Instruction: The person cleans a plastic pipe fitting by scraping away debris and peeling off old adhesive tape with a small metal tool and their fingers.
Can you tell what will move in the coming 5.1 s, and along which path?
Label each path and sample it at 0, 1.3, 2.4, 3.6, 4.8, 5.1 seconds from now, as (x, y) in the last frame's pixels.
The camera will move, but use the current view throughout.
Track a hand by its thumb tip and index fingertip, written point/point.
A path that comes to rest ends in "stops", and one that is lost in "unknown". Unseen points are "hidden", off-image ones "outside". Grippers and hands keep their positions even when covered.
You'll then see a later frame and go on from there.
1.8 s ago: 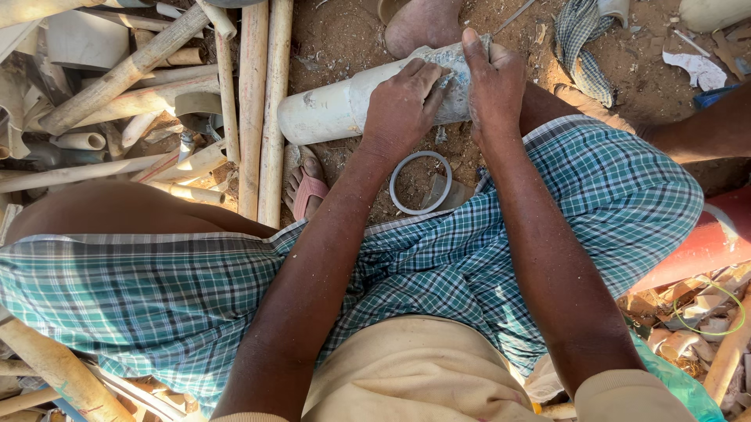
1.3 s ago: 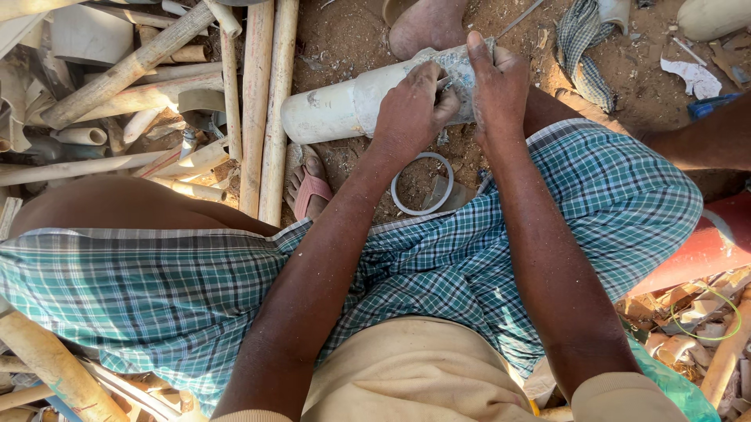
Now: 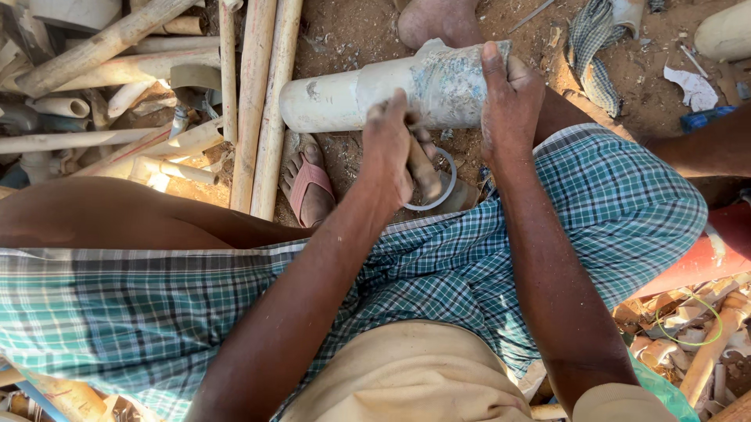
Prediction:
white plastic pipe fitting with tape residue: (397, 93) (385, 91) (379, 98) (383, 100) stops
small metal scraper with wooden handle: (419, 158) (409, 102) (428, 129) (400, 102) (394, 96) (405, 105)
left hand: (399, 93)/(413, 109) (407, 96)/(397, 111) (426, 108)/(411, 115) (403, 106)/(388, 122) (403, 102)/(390, 119) (404, 111)/(390, 120)
right hand: (491, 52)/(484, 88) (460, 64)/(462, 101) (470, 58)/(466, 99) (481, 56)/(469, 101) (496, 47)/(485, 99) (492, 44)/(480, 98)

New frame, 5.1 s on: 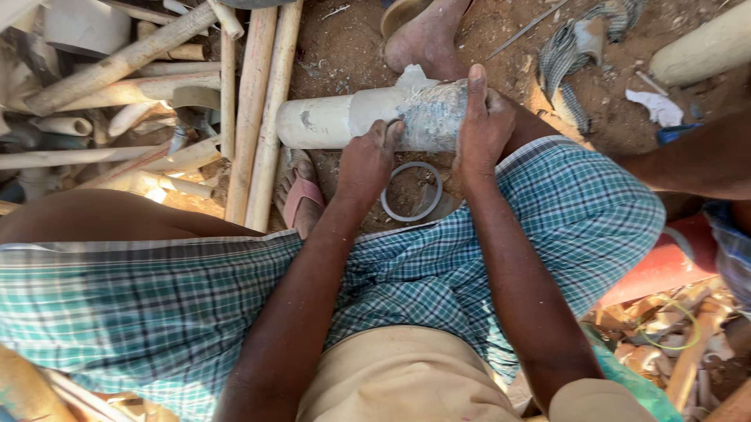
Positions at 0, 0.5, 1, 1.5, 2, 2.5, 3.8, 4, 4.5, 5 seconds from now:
small metal scraper with wooden handle: (395, 122) (407, 148) (392, 107) (417, 139) (414, 150) (397, 97) (400, 114) (404, 113) (399, 117) (422, 156)
left hand: (395, 128)/(381, 136) (417, 143)/(405, 149) (393, 114)/(380, 125) (424, 139)/(410, 146) (428, 149)/(412, 155) (406, 97)/(388, 108) (408, 119)/(391, 132) (407, 116)/(389, 127) (406, 121)/(393, 129) (421, 162)/(435, 150)
right hand: (475, 69)/(465, 117) (477, 64)/(474, 113) (478, 72)/(473, 122) (480, 76)/(471, 114) (479, 74)/(472, 123) (480, 76)/(473, 125) (489, 78)/(477, 124) (489, 79)/(477, 123) (496, 79)/(481, 124) (495, 74)/(481, 119)

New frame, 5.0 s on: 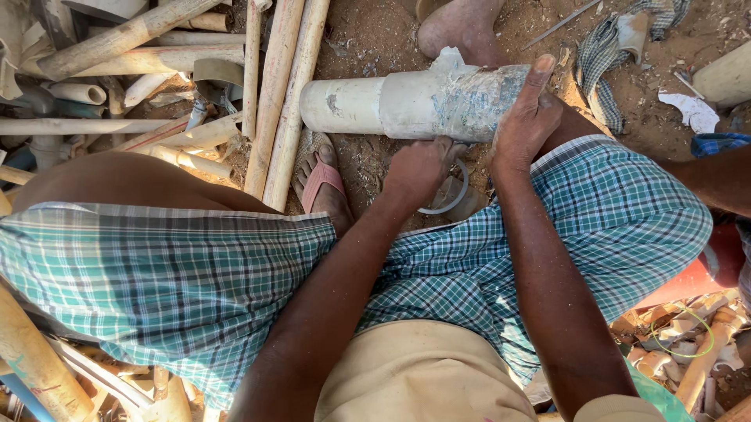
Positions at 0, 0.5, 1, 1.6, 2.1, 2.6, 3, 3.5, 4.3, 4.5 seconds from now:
small metal scraper with wooden handle: (453, 147) (433, 107) (424, 70) hidden hidden hidden hidden (463, 90) (468, 90) (469, 92)
left hand: (451, 153)/(466, 141) (434, 113)/(421, 108) (433, 85)/(426, 64) (397, 134)/(404, 131) (430, 101)/(446, 87) (426, 102)/(446, 89) (437, 111)/(441, 99) (441, 111)/(443, 77) (460, 92)/(450, 84) (464, 93)/(455, 89)

